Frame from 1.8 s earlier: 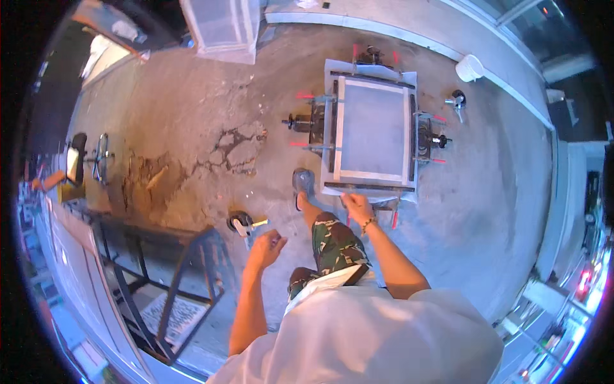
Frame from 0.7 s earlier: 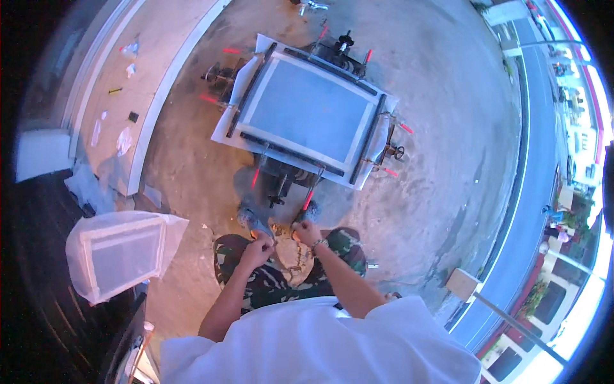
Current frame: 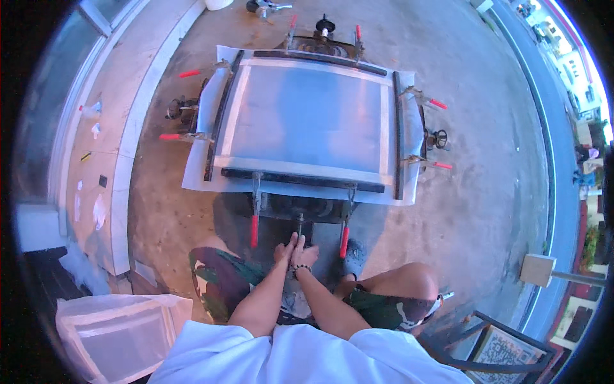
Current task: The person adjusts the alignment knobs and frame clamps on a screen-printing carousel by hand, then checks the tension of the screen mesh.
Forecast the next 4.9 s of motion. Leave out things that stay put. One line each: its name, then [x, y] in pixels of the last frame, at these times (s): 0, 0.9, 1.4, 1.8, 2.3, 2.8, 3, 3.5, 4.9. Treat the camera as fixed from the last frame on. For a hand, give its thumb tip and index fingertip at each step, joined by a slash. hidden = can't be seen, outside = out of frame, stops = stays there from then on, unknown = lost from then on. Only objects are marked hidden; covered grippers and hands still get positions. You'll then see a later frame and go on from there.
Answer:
black tension handwheel: [297, 249] [302, 255] [297, 252] [295, 250] [306, 243] [320, 244] [306, 244] [308, 247] [309, 249]
right hand: [302, 236]/[310, 247] [317, 241]/[308, 244] [311, 237]/[310, 247] [318, 239]/[313, 249] [321, 237]/[315, 248] [319, 235]/[308, 241] [316, 237]/[318, 245] [319, 236]/[317, 247] [300, 233]/[307, 242]

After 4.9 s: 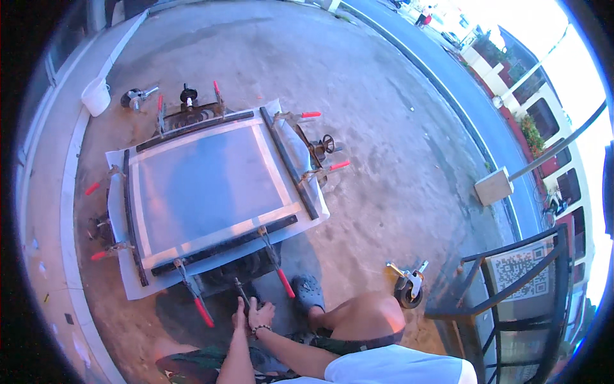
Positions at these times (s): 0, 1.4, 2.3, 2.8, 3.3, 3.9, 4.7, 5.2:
black tension handwheel: [249, 306] [267, 306] [261, 310] [266, 310] [265, 311] [265, 310] [265, 313] [257, 311]
left hand: [240, 300]/[248, 308] [259, 298]/[253, 310] [243, 297]/[254, 309] [263, 300]/[254, 310] [272, 305]/[252, 315] [262, 302]/[247, 312] [254, 302]/[253, 314] [244, 297]/[250, 311]
right hand: [252, 298]/[264, 304] [269, 292]/[267, 302] [272, 294]/[275, 303] [277, 292]/[268, 304] [273, 291]/[262, 300] [269, 291]/[270, 301] [264, 292]/[262, 305] [256, 296]/[270, 304]

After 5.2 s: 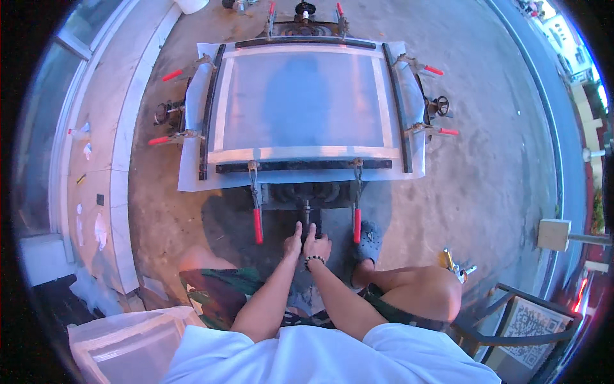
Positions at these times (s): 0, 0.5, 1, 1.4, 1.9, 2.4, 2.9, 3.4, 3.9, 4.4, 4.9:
left hand: [299, 223]/[296, 238] [294, 225]/[307, 235] [306, 225]/[298, 237] [302, 223]/[302, 237] [304, 222]/[308, 234] [300, 220]/[306, 236] [307, 227]/[293, 238] [319, 227]/[306, 237] [306, 225]/[301, 239] [300, 223]/[301, 240] [296, 224]/[309, 234]
right hand: [312, 225]/[321, 238] [312, 230]/[324, 239] [325, 224]/[322, 236] [322, 222]/[325, 233] [320, 224]/[331, 237] [317, 225]/[328, 237] [328, 222]/[314, 236] [327, 222]/[314, 227] [316, 222]/[320, 237] [313, 226]/[326, 237] [314, 229]/[326, 238]

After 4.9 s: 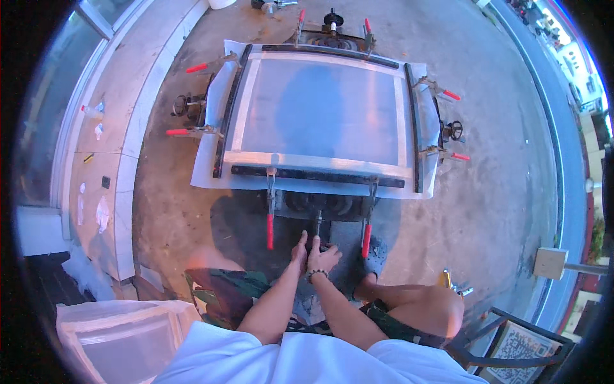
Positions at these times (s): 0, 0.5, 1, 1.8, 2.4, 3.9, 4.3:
left hand: [303, 232]/[314, 243] [314, 233]/[301, 243] [322, 239]/[307, 245] [310, 230]/[310, 244] [305, 229]/[313, 243] [317, 231]/[308, 243] [296, 232]/[303, 243]
right hand: [321, 238]/[331, 248] [327, 237]/[328, 246] [329, 234]/[318, 243] [325, 236]/[330, 249] [319, 235]/[328, 247] [332, 234]/[323, 241] [329, 237]/[326, 248]

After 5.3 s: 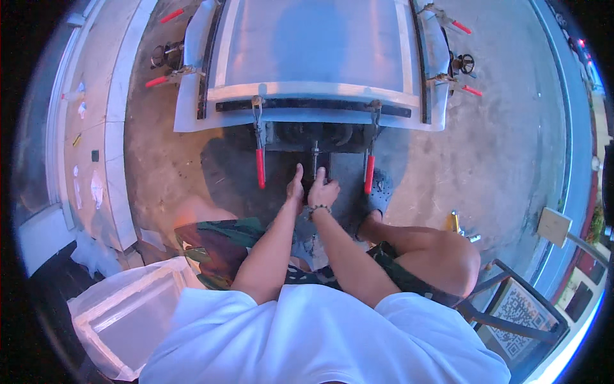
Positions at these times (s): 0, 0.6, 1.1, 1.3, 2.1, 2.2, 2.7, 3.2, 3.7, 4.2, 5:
left hand: [297, 165]/[303, 178] [295, 167]/[299, 180] [294, 166]/[308, 178] [300, 166]/[302, 179] [307, 167]/[304, 181] [299, 163]/[307, 176] [308, 167]/[306, 179] [320, 176]/[305, 183] [318, 171]/[306, 183] [313, 169]/[305, 183] [305, 167]/[302, 182]
right hand: [327, 169]/[332, 180] [319, 170]/[327, 181] [316, 169]/[328, 182] [322, 164]/[321, 177] [328, 169]/[327, 182] [326, 170]/[330, 182] [328, 166]/[327, 179] [326, 165]/[317, 177] [325, 164]/[317, 176] [323, 166]/[325, 181] [325, 168]/[324, 181]

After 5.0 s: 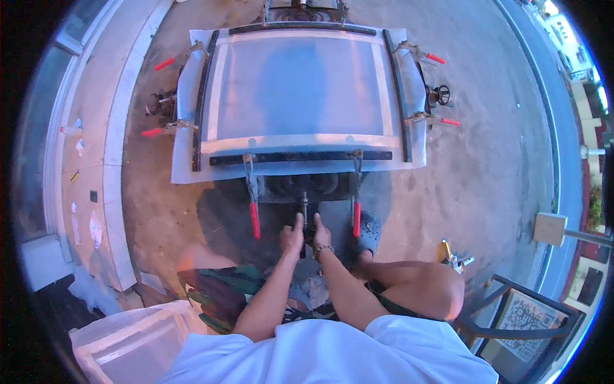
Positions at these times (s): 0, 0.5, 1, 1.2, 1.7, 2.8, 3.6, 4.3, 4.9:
right hand: [313, 215]/[313, 227] [312, 213]/[308, 226] [315, 212]/[318, 226] [313, 216]/[326, 227] [314, 214]/[321, 226] [314, 213]/[312, 227] stops

